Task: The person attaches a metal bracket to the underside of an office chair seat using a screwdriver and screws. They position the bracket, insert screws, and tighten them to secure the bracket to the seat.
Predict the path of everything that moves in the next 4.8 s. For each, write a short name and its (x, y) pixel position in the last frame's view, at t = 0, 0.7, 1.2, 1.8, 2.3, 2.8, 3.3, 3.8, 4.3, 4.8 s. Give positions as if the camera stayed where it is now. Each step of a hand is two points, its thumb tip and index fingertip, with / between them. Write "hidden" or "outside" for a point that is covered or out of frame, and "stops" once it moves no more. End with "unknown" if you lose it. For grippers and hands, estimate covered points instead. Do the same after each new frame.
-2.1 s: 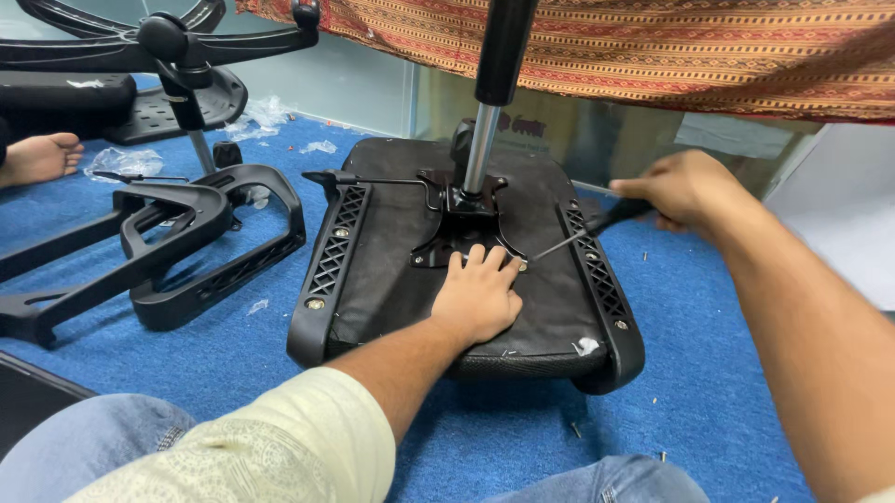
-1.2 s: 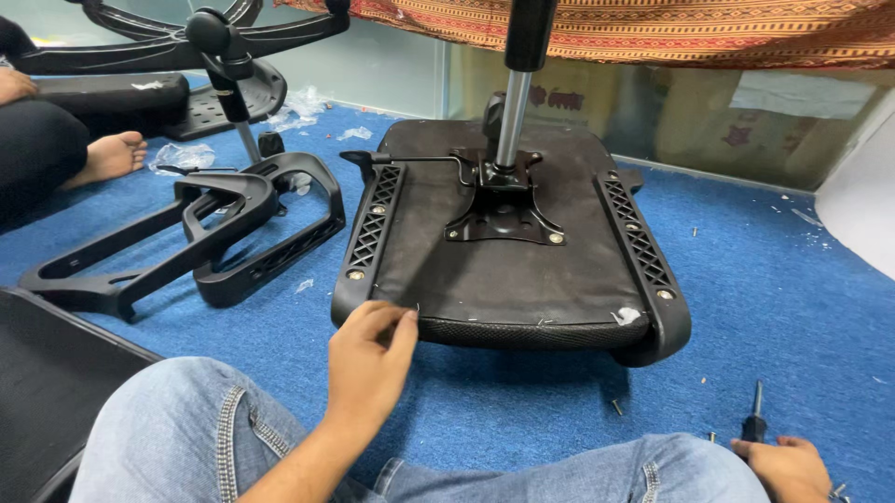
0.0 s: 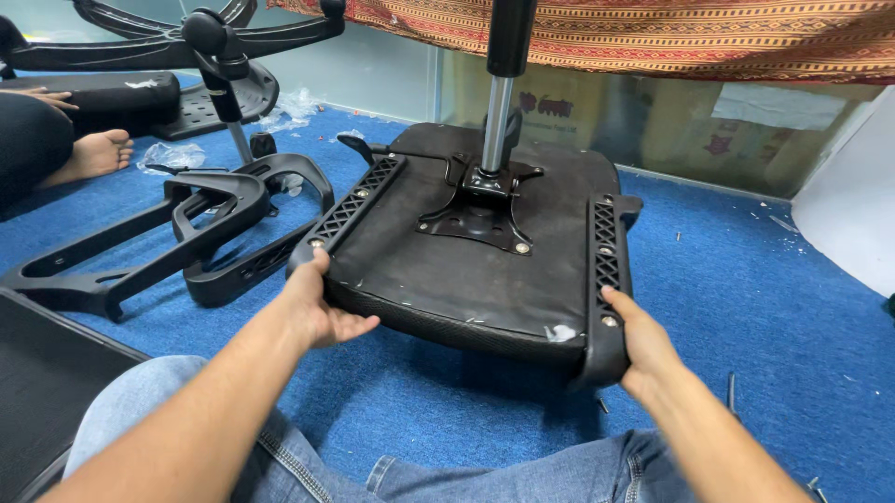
black office chair with armrests and metal bracket: (475, 238) (466, 236) (468, 239) (471, 233) (458, 229) (464, 240) (465, 236) (467, 236) (476, 232) (465, 227)
left hand: (323, 245)/(361, 279) (378, 254)/(343, 274) (484, 309)/(387, 349) (418, 289)/(346, 295) (359, 265)/(339, 262) (443, 336)/(398, 279) (454, 370)/(424, 306) (457, 374)/(425, 279) (449, 383)/(436, 273) (427, 393)/(416, 284)
right hand: (604, 289)/(584, 292) (593, 279)/(566, 295) (593, 238)/(572, 258) (564, 248)/(537, 259) (519, 270)/(497, 294) (646, 220)/(660, 236) (634, 217)/(626, 230) (633, 219)/(624, 235) (642, 223)/(628, 242) (659, 221)/(650, 235)

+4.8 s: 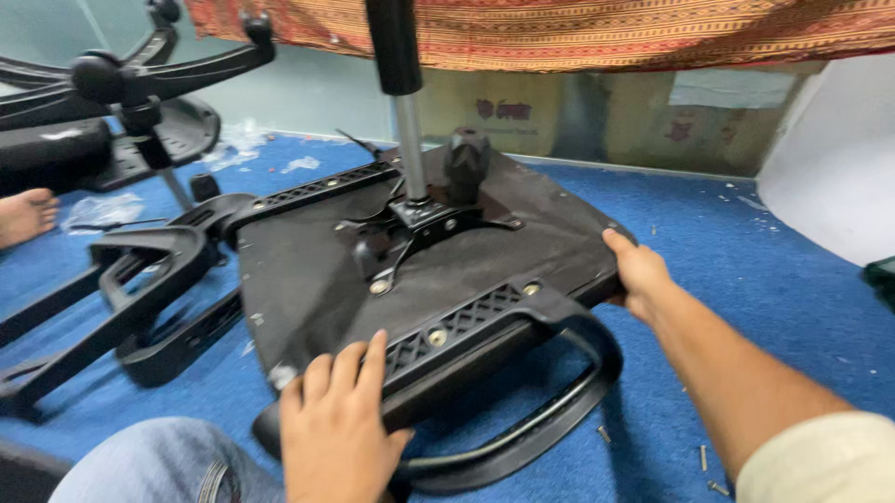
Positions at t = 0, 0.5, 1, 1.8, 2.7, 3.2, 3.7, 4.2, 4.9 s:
black office chair with armrests and metal bracket: (422, 265) (428, 282) (471, 260) (464, 272) (467, 239) (460, 272) (493, 280) (499, 273) (488, 269)
left hand: (404, 441)/(379, 332) (344, 417)/(337, 328) (322, 322)/(341, 251) (330, 284)/(327, 256) (424, 281)/(449, 302) (388, 307)/(409, 318) (371, 257)/(392, 276) (377, 260)/(353, 263) (372, 318)/(390, 332)
right hand: (607, 233)/(601, 247) (603, 300)/(597, 316) (585, 350)/(575, 359) (565, 378)/(543, 392) (604, 274)/(579, 294) (580, 305)/(561, 313) (511, 344)/(517, 343) (576, 329)/(559, 338) (574, 319)/(549, 316)

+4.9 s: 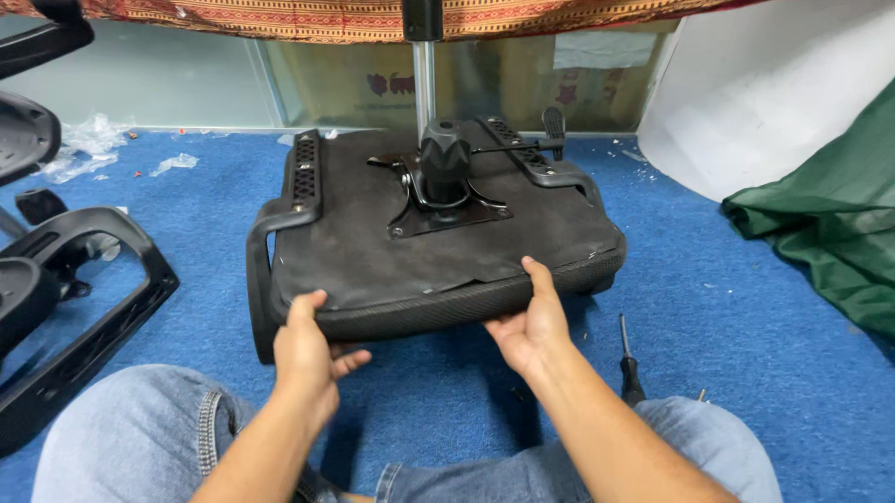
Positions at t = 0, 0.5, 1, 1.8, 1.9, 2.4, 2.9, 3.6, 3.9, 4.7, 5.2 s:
silver screw: hidden hidden hidden (528, 359) (527, 348) (529, 315) (415, 218) (360, 218) (374, 219) (383, 226) (384, 225)
left hand: (319, 289)/(341, 303) (304, 282)/(333, 300) (294, 283)/(337, 309) (526, 357)/(528, 350) (519, 342)/(526, 334) (527, 318)/(531, 311) (413, 220)/(411, 211) (379, 231)/(377, 214) (390, 235)/(381, 218) stops
right hand: (527, 258)/(501, 261) (516, 309)/(509, 316) (584, 396)/(600, 400) (536, 349)/(535, 339) (542, 334)/(541, 322) (541, 307)/(539, 287) (608, 337)/(621, 346) (521, 204)/(500, 194) (526, 212)/(500, 201) (518, 222)/(492, 209) (514, 219)/(492, 209)

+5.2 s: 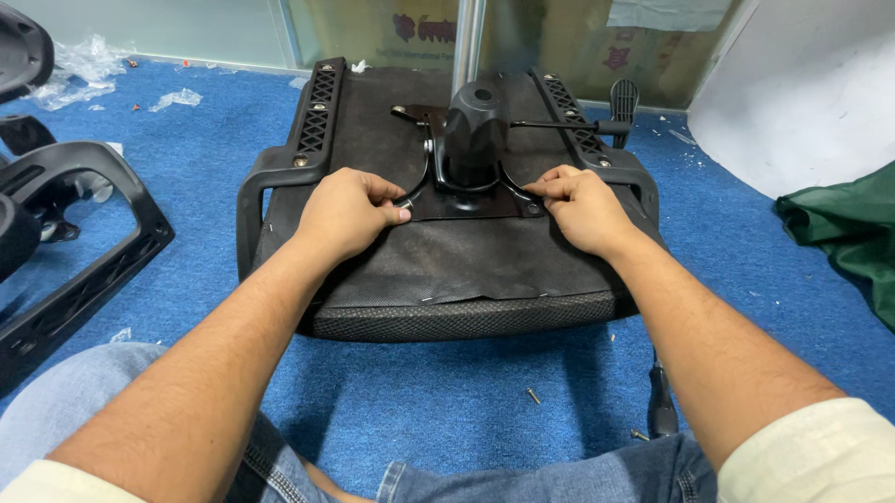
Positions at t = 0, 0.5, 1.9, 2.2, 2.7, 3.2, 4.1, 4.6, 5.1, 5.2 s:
left hand: (405, 215)/(399, 195) (402, 189)/(404, 177) (406, 212)/(402, 208) (394, 184)/(389, 194) (396, 190)/(389, 194) (404, 204)/(391, 210) (415, 214)/(410, 217) (421, 220)/(415, 220) (396, 210)/(398, 212) (400, 216)/(403, 213)
right hand: (551, 205)/(526, 190) (544, 202)/(529, 180) (545, 201)/(534, 186) (543, 202)/(533, 185) (543, 202)/(535, 187) (545, 202)/(535, 187) (543, 209)/(536, 189) (546, 211)/(540, 194) (585, 220)/(578, 207) (595, 215)/(590, 203)

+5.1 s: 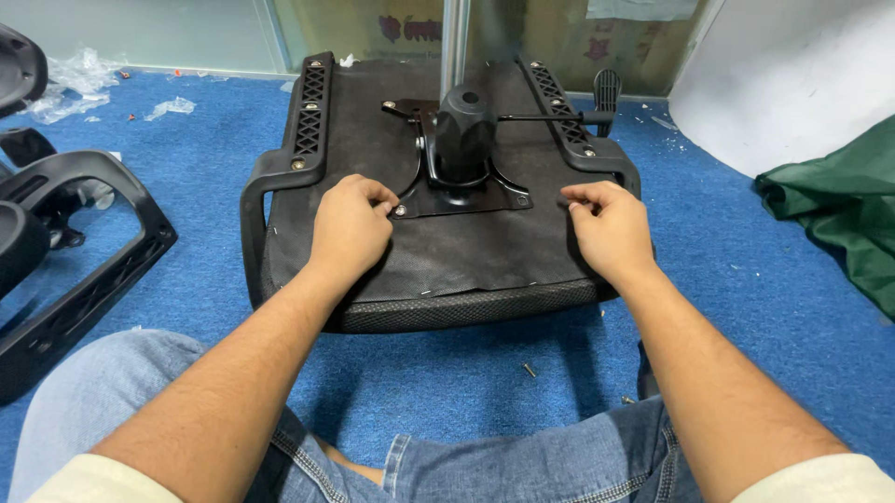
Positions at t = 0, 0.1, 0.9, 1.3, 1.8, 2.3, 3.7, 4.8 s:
silver screw: (400, 210) (401, 212) hidden hidden (365, 139) (418, 179) (592, 343) (591, 350)
left hand: (390, 203)/(393, 205) (394, 208)/(397, 206) (402, 206)/(401, 203) (403, 203)/(394, 206) (348, 139)/(355, 140) (405, 191)/(408, 186) (585, 330)/(592, 341) (590, 329)/(589, 339)
right hand: (574, 204)/(567, 192) (583, 199)/(578, 187) (630, 371)/(645, 365) (619, 346)/(632, 353) (693, 375)/(709, 380) (726, 371)/(726, 362) (607, 339)/(590, 339) (603, 343)/(591, 343)

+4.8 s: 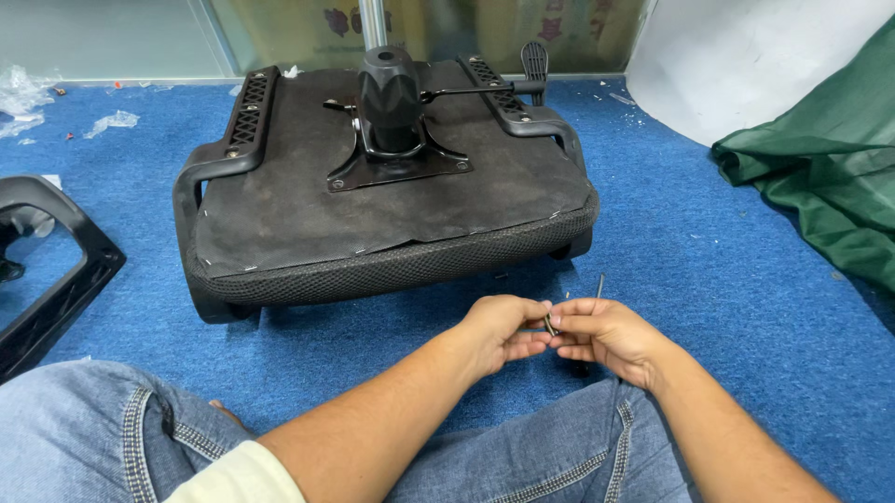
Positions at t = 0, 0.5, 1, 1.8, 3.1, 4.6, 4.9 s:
black-handled screwdriver: (597, 307) (597, 307) (594, 329) (624, 120) (310, 66) (274, 67) (266, 60)
silver screw: (548, 324) (510, 324) (475, 323) stops
silver screw: (554, 326) (546, 322) (496, 282) (340, 173) (340, 185) (340, 191) (338, 194)
left hand: (545, 304)/(546, 314) (552, 310)/(543, 307) (493, 265)/(495, 256) (339, 165)/(337, 158) (328, 193)/(340, 182) (326, 197)/(332, 191) (333, 197)/(330, 194)
right hand: (559, 316)/(549, 318) (578, 319)/(578, 311) (586, 306)/(590, 323) (686, 74)/(738, 50) (335, 11)/outside (296, 19)/(319, 13) (293, 28)/(318, 21)

